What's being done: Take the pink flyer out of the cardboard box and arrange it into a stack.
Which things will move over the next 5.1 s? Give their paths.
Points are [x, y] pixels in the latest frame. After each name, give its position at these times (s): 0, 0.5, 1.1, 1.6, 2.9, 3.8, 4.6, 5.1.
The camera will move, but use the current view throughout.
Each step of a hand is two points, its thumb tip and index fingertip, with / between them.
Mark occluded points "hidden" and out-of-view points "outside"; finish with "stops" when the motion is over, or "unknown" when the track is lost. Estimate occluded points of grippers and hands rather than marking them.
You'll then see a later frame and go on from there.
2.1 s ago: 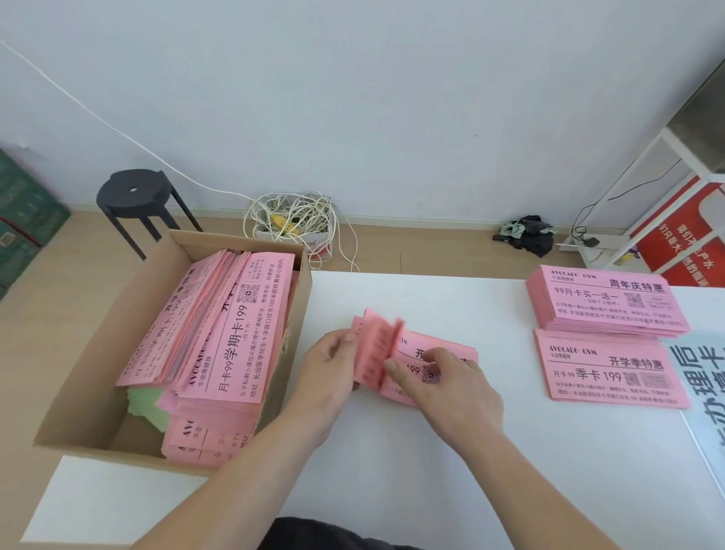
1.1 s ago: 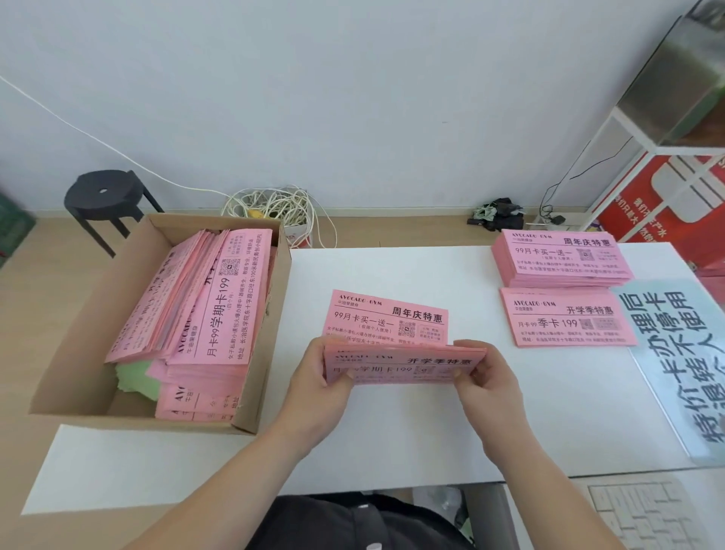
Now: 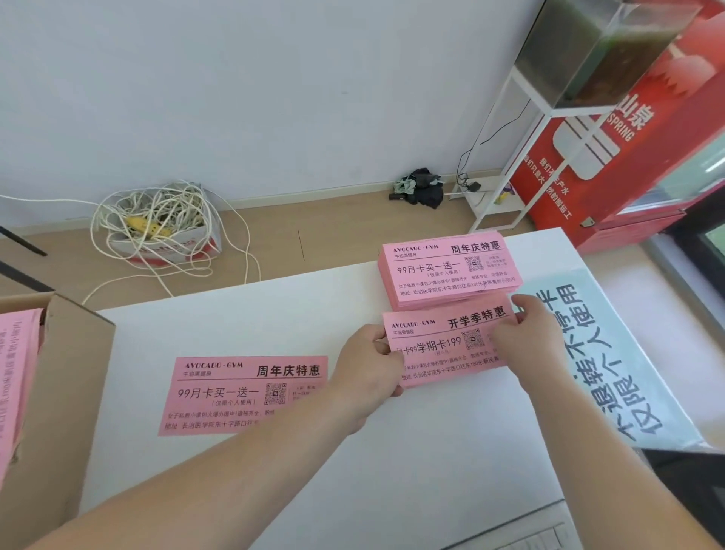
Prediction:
pink anniversary flyer: [245, 394] [245, 394] [245, 394] [248, 394] [396, 276] [444, 270] stops
left hand: [395, 357]/[406, 337] [393, 385]/[402, 351] [396, 392]/[408, 350] [174, 456]/[181, 417] [323, 294]/[339, 298] [409, 288]/[414, 263] [401, 300]/[412, 273] [391, 300]/[400, 269]
right hand: [508, 331]/[510, 297] [510, 349]/[515, 316] [458, 370]/[501, 313] [287, 417]/[275, 384] [454, 281]/[446, 287] [504, 249]/[503, 236] [479, 294]/[487, 262] [474, 295]/[489, 252]

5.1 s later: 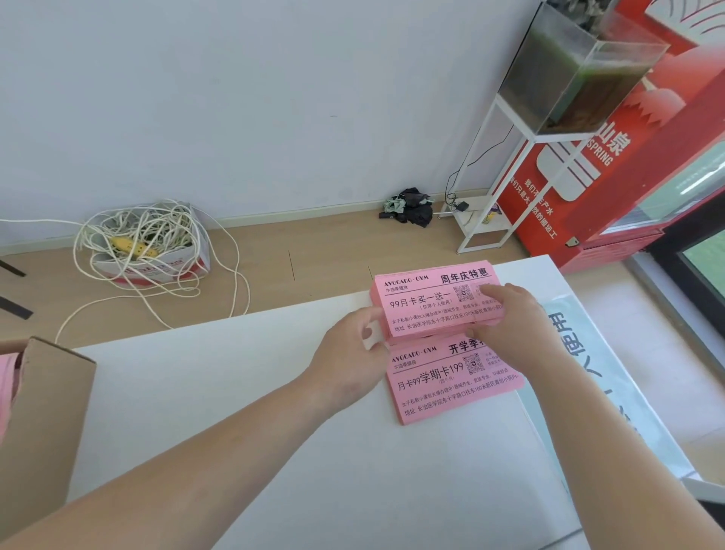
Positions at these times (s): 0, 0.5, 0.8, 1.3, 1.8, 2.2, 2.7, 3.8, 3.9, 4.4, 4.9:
pink anniversary flyer: [439, 297] [453, 284] stops
thick loose bunch of pink flyers: outside outside outside outside outside outside outside [258, 493] [264, 483] [255, 443] [259, 448]
left hand: [384, 337]/[393, 305] [138, 466]/[148, 409] outside outside outside outside outside outside outside [146, 500]/[162, 453] [151, 493]/[146, 450]
right hand: [466, 328]/[480, 284] [170, 414]/[185, 375] outside outside outside outside outside [319, 500]/[332, 437] [321, 496]/[330, 428] [311, 470]/[338, 420] [271, 446]/[327, 412]

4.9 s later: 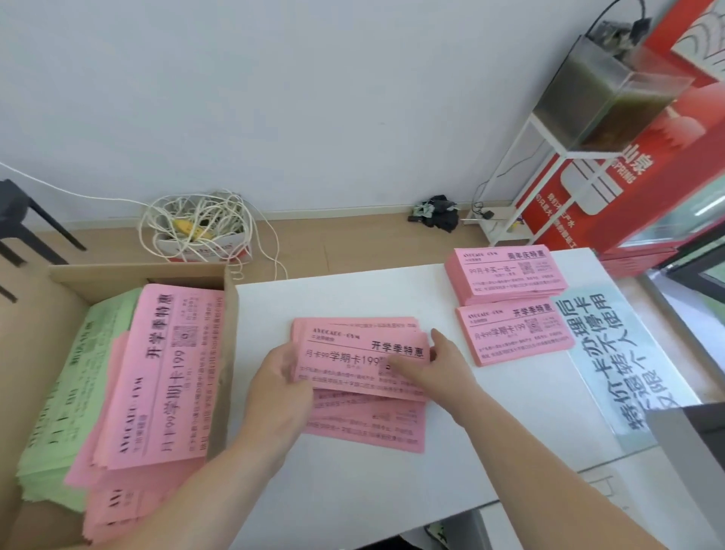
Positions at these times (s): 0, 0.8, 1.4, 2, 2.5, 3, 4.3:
left hand: [316, 378]/[315, 345] [353, 393]/[369, 366] [331, 374]/[333, 347] [306, 388]/[310, 355] [348, 408]/[371, 404] [313, 384]/[322, 354] [327, 336]/[323, 316]
right hand: [390, 361]/[422, 346] [384, 354]/[420, 314] [390, 345]/[387, 358] [342, 348]/[389, 351] [347, 335]/[379, 353] [342, 337]/[379, 343] [441, 337]/[434, 315]

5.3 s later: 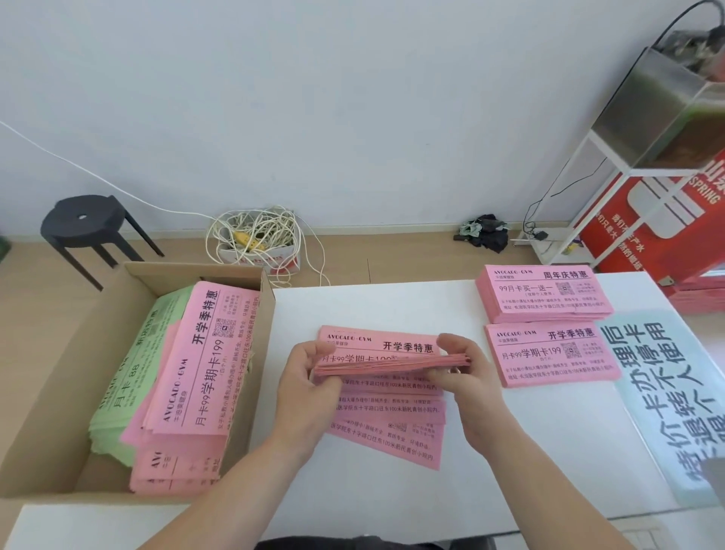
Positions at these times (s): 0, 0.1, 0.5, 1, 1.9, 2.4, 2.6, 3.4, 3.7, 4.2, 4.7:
bunch of pink flyers: [391, 364] [390, 361] [389, 351] [389, 348] [551, 346] [549, 346] [552, 346] stops
left hand: [333, 382]/[337, 349] [339, 371]/[343, 344] [335, 334]/[351, 340] [330, 366]/[340, 331] [513, 338]/[505, 329] [515, 370]/[510, 345] [530, 374]/[531, 345] [527, 368]/[520, 338] [525, 371]/[540, 348] [542, 388]/[517, 325] [532, 382]/[515, 330]
right hand: [428, 374]/[436, 343] [418, 362]/[433, 344] [427, 326]/[431, 340] [435, 356]/[436, 343] [605, 342]/[591, 325] [556, 359]/[601, 324] [563, 386]/[602, 317] [571, 379]/[598, 317] [567, 380]/[595, 322] [557, 375]/[589, 321] [567, 347]/[599, 316]

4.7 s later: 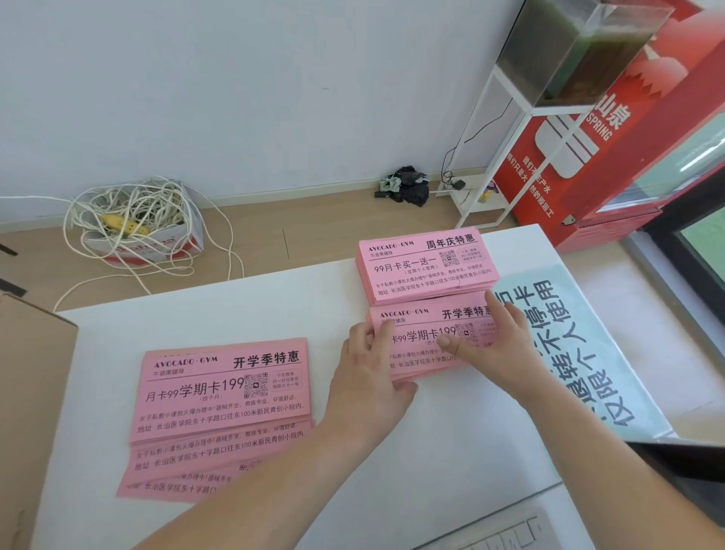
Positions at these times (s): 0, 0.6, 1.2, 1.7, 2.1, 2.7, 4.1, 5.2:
bunch of pink flyers: hidden hidden hidden hidden [206, 393] [197, 401] [200, 410] [193, 415]
left hand: [411, 381]/[392, 320] [281, 395]/[283, 358] [268, 415]/[280, 380] [122, 436]/[127, 390] [119, 426]/[116, 395] [176, 488]/[195, 459] [119, 479]/[120, 440] [97, 486]/[116, 447]
right hand: [441, 339]/[485, 288] [334, 360]/[345, 330] [374, 362]/[388, 332] [227, 398]/[231, 369] [213, 414]/[219, 374] [205, 393]/[230, 419] [155, 410]/[205, 402] [167, 416]/[218, 391]

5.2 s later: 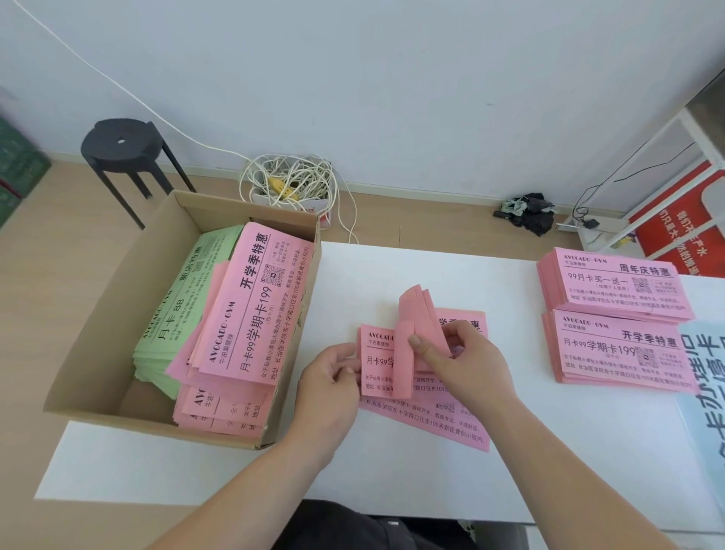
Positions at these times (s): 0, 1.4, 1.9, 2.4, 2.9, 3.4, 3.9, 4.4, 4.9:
bunch of pink flyers: [421, 342] [447, 313] [450, 306] [458, 297] [561, 354] [640, 348] [627, 351] stops
left hand: [344, 369]/[357, 347] [392, 314]/[407, 277] [387, 301]/[415, 286] [395, 293]/[418, 263] [492, 334]/[530, 314] [585, 332]/[600, 307] [598, 387]/[579, 318] [596, 380]/[586, 335] [544, 376]/[551, 350]
right hand: [414, 335]/[436, 332] [501, 321]/[507, 297] [512, 320]/[505, 300] [519, 313]/[498, 289] [639, 371]/[620, 351] [713, 365]/[704, 334] [626, 394]/[679, 327] [624, 384]/[672, 329] [623, 371]/[671, 325]

